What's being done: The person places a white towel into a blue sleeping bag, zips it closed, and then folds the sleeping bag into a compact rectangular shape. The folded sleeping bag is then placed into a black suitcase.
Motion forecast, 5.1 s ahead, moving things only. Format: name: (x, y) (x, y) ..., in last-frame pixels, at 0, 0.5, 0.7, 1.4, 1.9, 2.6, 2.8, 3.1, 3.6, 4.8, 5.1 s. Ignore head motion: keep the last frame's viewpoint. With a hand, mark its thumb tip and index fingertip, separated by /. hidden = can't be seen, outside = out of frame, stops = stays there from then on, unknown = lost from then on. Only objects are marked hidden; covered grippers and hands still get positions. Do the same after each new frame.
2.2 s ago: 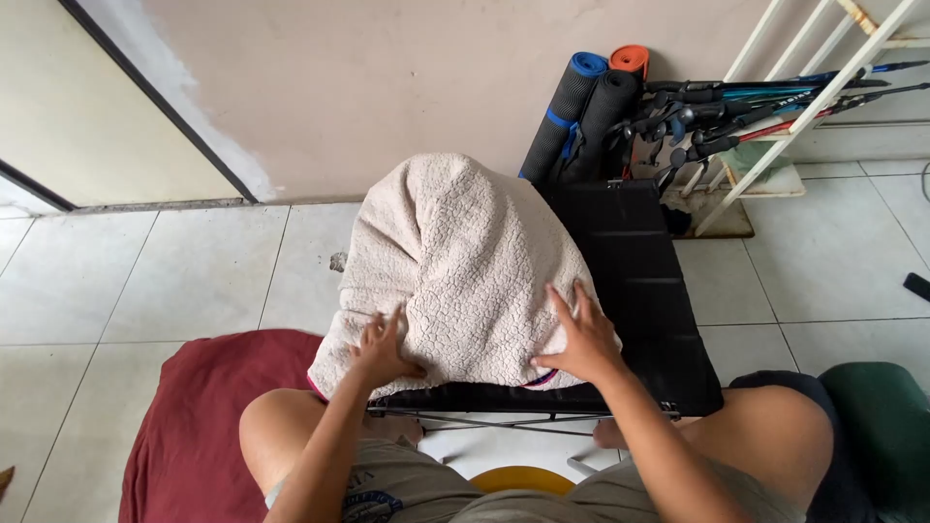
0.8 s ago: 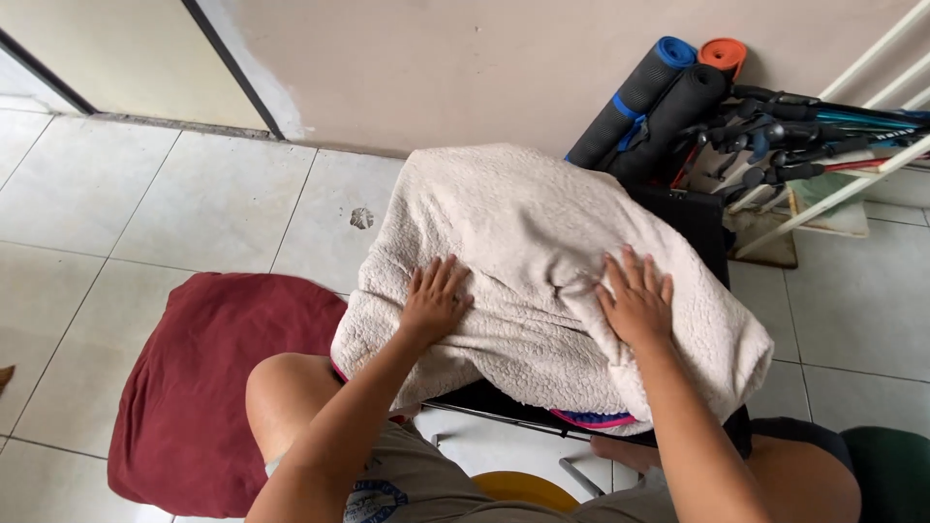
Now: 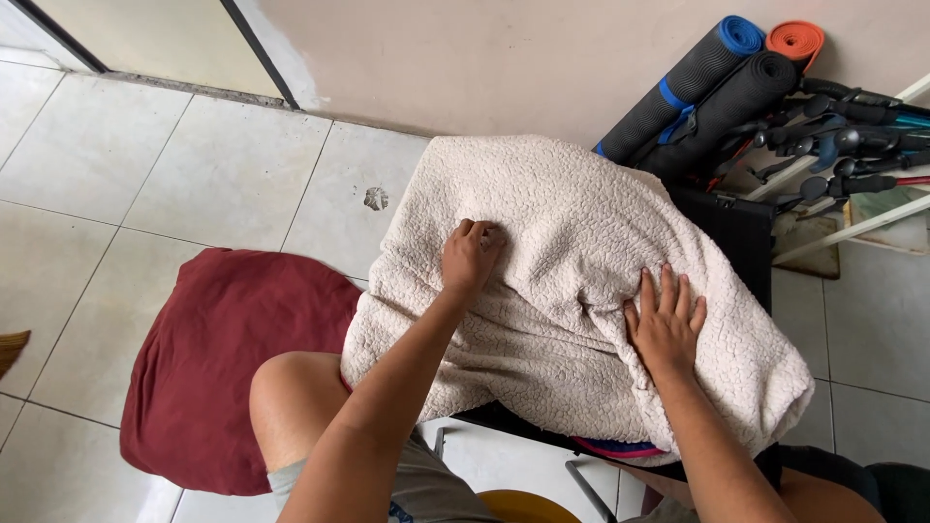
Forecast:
blue jacket with white fleece lining: (559, 291) (565, 293) (563, 294) (566, 293) (550, 303) (575, 299) (582, 300) (590, 297) (586, 302) (589, 308) (559, 316)
left hand: (502, 243)/(492, 230) (505, 237)/(496, 232) (474, 223)/(470, 217) (430, 281)/(427, 231) (410, 209)/(422, 192) (456, 300)/(442, 254) (454, 287)/(440, 252) (440, 274)/(434, 260) (657, 388)/(673, 352) (481, 312)/(471, 284) (478, 286)/(458, 239)
right hand: (626, 305)/(646, 271) (625, 306)/(644, 272) (624, 307)/(643, 274) (626, 304)/(644, 270) (703, 289)/(702, 270) (771, 350)/(789, 348) (713, 361)/(725, 348) (620, 410)/(619, 390) (623, 365)/(636, 349) (665, 351)/(688, 347) (591, 374)/(583, 367)

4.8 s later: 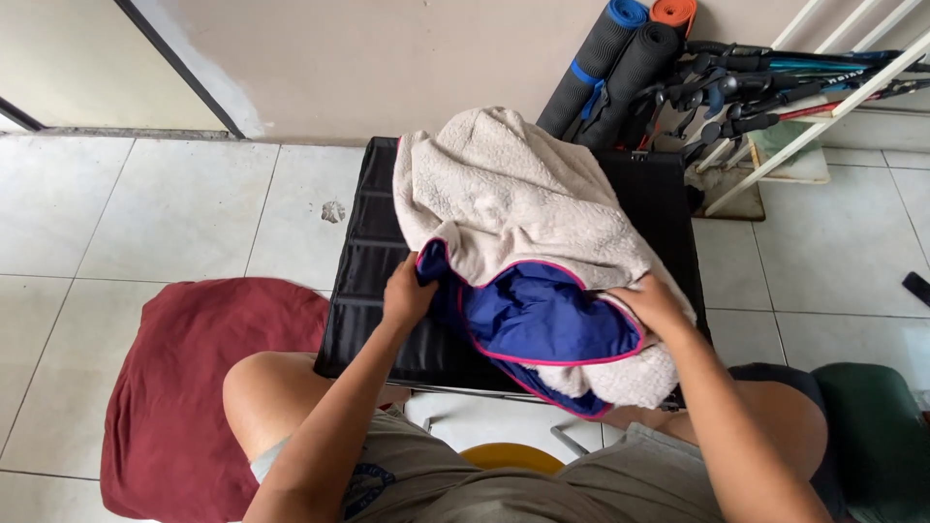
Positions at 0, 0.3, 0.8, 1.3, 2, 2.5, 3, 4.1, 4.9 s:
blue jacket with white fleece lining: (530, 261) (499, 266) (525, 264) (519, 271) (531, 267) (505, 278) (518, 277) (522, 302) (518, 303)
left hand: (436, 285)/(424, 260) (423, 251)/(398, 211) (377, 273)/(364, 259) (445, 314)/(415, 264) (436, 299)/(432, 294) (322, 272)/(316, 274) (363, 271)/(348, 245) (378, 234)/(365, 217) (508, 273)/(510, 222)
right hand: (598, 285)/(621, 281) (535, 313)/(530, 311) (676, 265)/(703, 225) (528, 199)/(516, 178) (640, 312)/(644, 307) (649, 318)/(670, 280) (676, 262)/(679, 245) (667, 243)/(663, 220) (508, 261)/(511, 222)

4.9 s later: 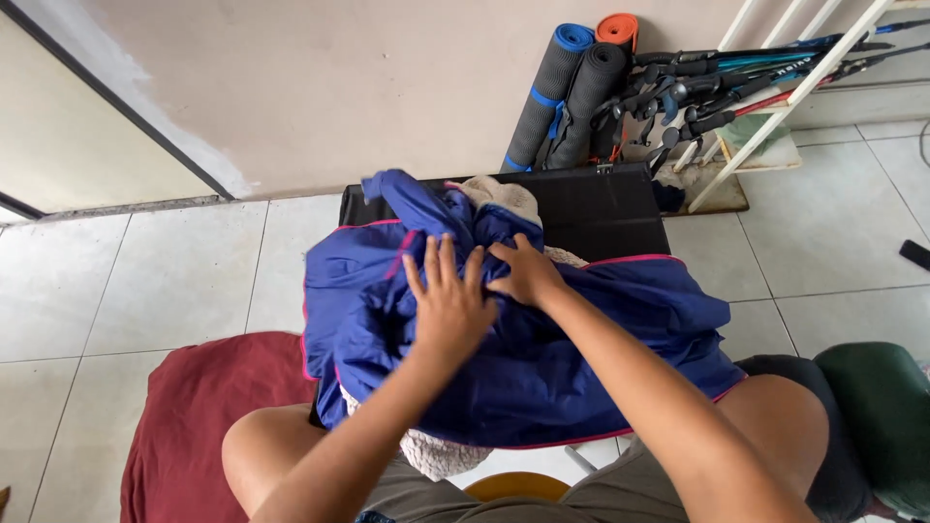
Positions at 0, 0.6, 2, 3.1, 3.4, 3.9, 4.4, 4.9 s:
blue jacket with white fleece lining: (501, 327) (517, 265) (508, 252) (502, 219) (489, 233) (487, 216) (546, 246) (514, 245)
left hand: (484, 299)/(478, 251) (427, 315)/(439, 308) (361, 373)/(340, 291) (252, 264)/(266, 242) (368, 341)/(357, 271) (362, 268)/(367, 243) (293, 216)/(298, 190) (361, 307)/(351, 268)
right hand: (489, 285)/(488, 247) (616, 196)/(635, 179) (675, 296)/(687, 228) (699, 200)/(702, 180) (626, 294)/(640, 228) (649, 230)/(653, 197) (777, 195)/(789, 190) (681, 282)/(684, 253)

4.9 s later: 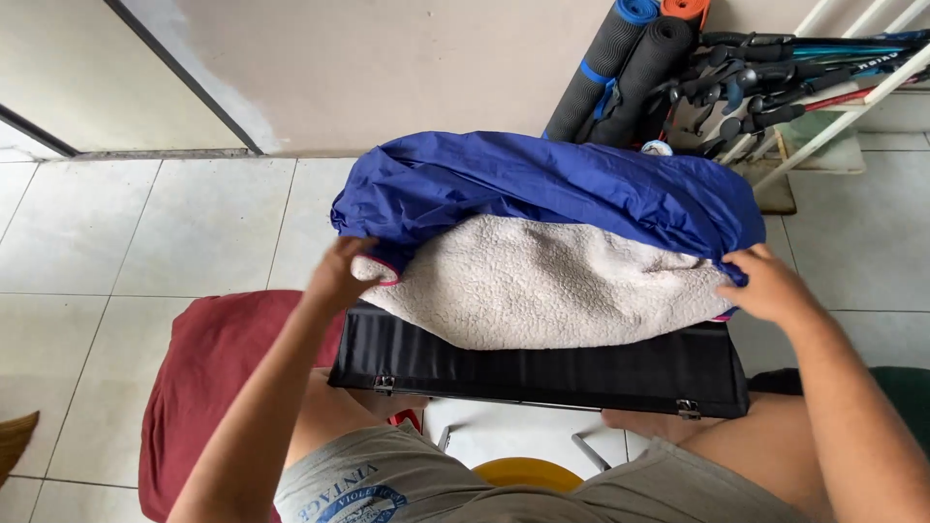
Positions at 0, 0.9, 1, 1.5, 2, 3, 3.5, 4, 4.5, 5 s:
blue jacket with white fleece lining: (545, 232) (540, 249) (531, 247) (546, 248) (528, 251) (526, 258) (555, 250) (527, 262) (522, 256) (545, 278)
left hand: (383, 280)/(376, 240) (340, 279)/(341, 244) (388, 300)/(382, 247) (297, 201)/(319, 164) (449, 363)/(464, 319) (358, 319)/(373, 290) (347, 296)/(358, 268) (389, 364)/(388, 319) (404, 290)/(407, 280) (435, 328)/(424, 283)
right hand: (718, 288)/(724, 258) (767, 253)/(789, 230) (707, 276)/(739, 233) (789, 190)/(793, 205) (709, 328)/(714, 284) (801, 330)/(801, 304) outside/(909, 306) (819, 338)/(812, 346) (692, 233)/(686, 223) (760, 335)/(749, 293)

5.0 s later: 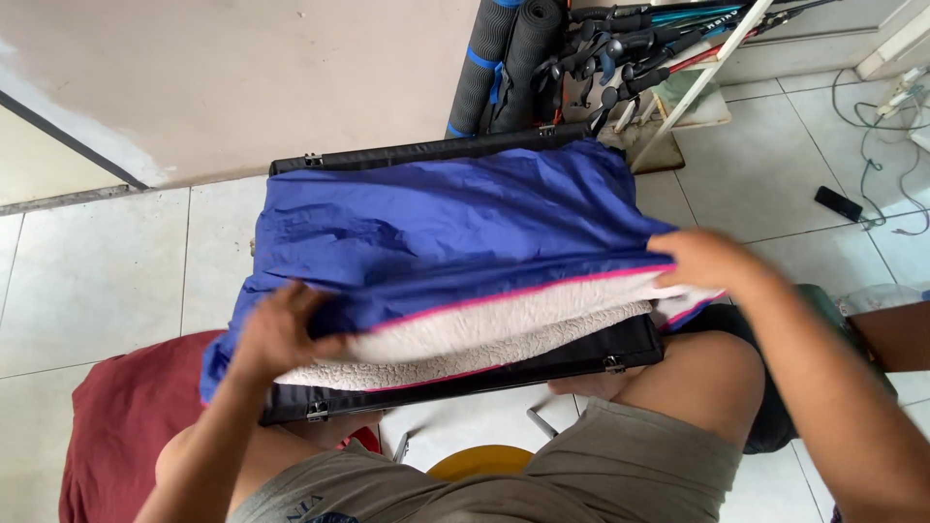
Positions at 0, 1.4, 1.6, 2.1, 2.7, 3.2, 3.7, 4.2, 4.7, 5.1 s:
blue jacket with white fleece lining: (458, 269) (451, 254) (448, 246) (463, 231) (446, 250) (441, 245) (423, 228) (465, 266) (468, 265) (438, 271)
left hand: (354, 341)/(335, 298) (353, 375)/(332, 316) (356, 339)/(338, 311) (296, 314)/(301, 291) (378, 349)/(390, 324) (345, 325)/(354, 311) (251, 253)/(261, 223) (433, 378)/(449, 336) (353, 280)/(332, 240) (224, 228)/(226, 222)
right hand: (657, 283)/(643, 247) (624, 285)/(633, 258) (623, 287)/(626, 259) (688, 241)/(689, 209) (598, 293)/(612, 257) (487, 284)/(481, 277) (601, 185)/(595, 169) (652, 268)/(642, 253) (523, 201)/(564, 142) (505, 195)/(550, 190)

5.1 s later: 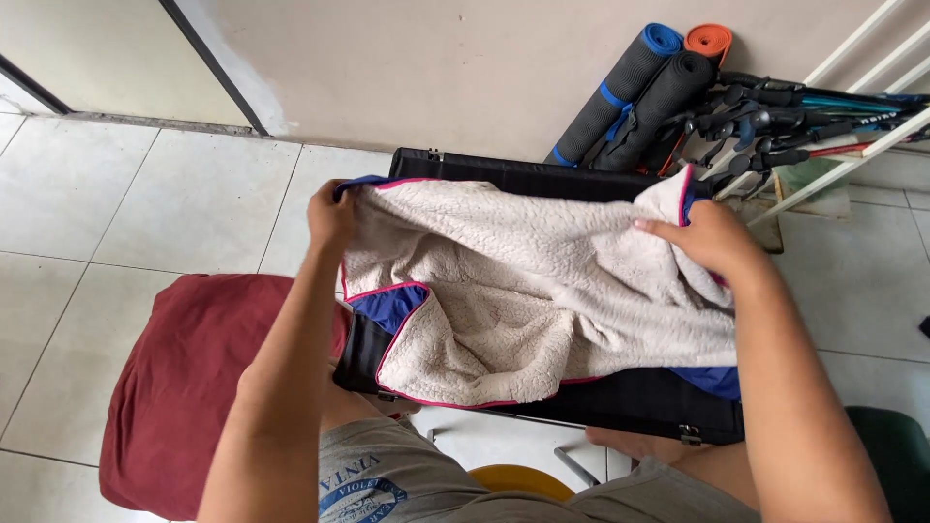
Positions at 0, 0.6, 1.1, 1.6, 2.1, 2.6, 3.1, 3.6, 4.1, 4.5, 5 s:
blue jacket with white fleece lining: (538, 283) (561, 296) (558, 297) (568, 300) (569, 294) (559, 310) (539, 311) (528, 309) (526, 307) (514, 308) (529, 306)
left hand: (352, 188)/(355, 182) (401, 252)/(398, 221) (374, 233)/(363, 224) (374, 277)/(367, 263) (363, 275)/(359, 265) (358, 261)/(364, 259) (362, 272)/(369, 262) (360, 267)/(362, 260) (367, 256)/(371, 261) (320, 247)/(327, 252) (377, 268)/(376, 273)
right hand: (636, 230)/(677, 238) (422, 423)/(412, 375) (541, 383)/(540, 383) (643, 387)/(621, 346) (565, 303)/(566, 303) (626, 439)/(623, 401) (418, 313)/(411, 292) (370, 272)/(368, 268) (362, 281)/(357, 279) (368, 303)/(365, 301) (376, 286)/(373, 282)

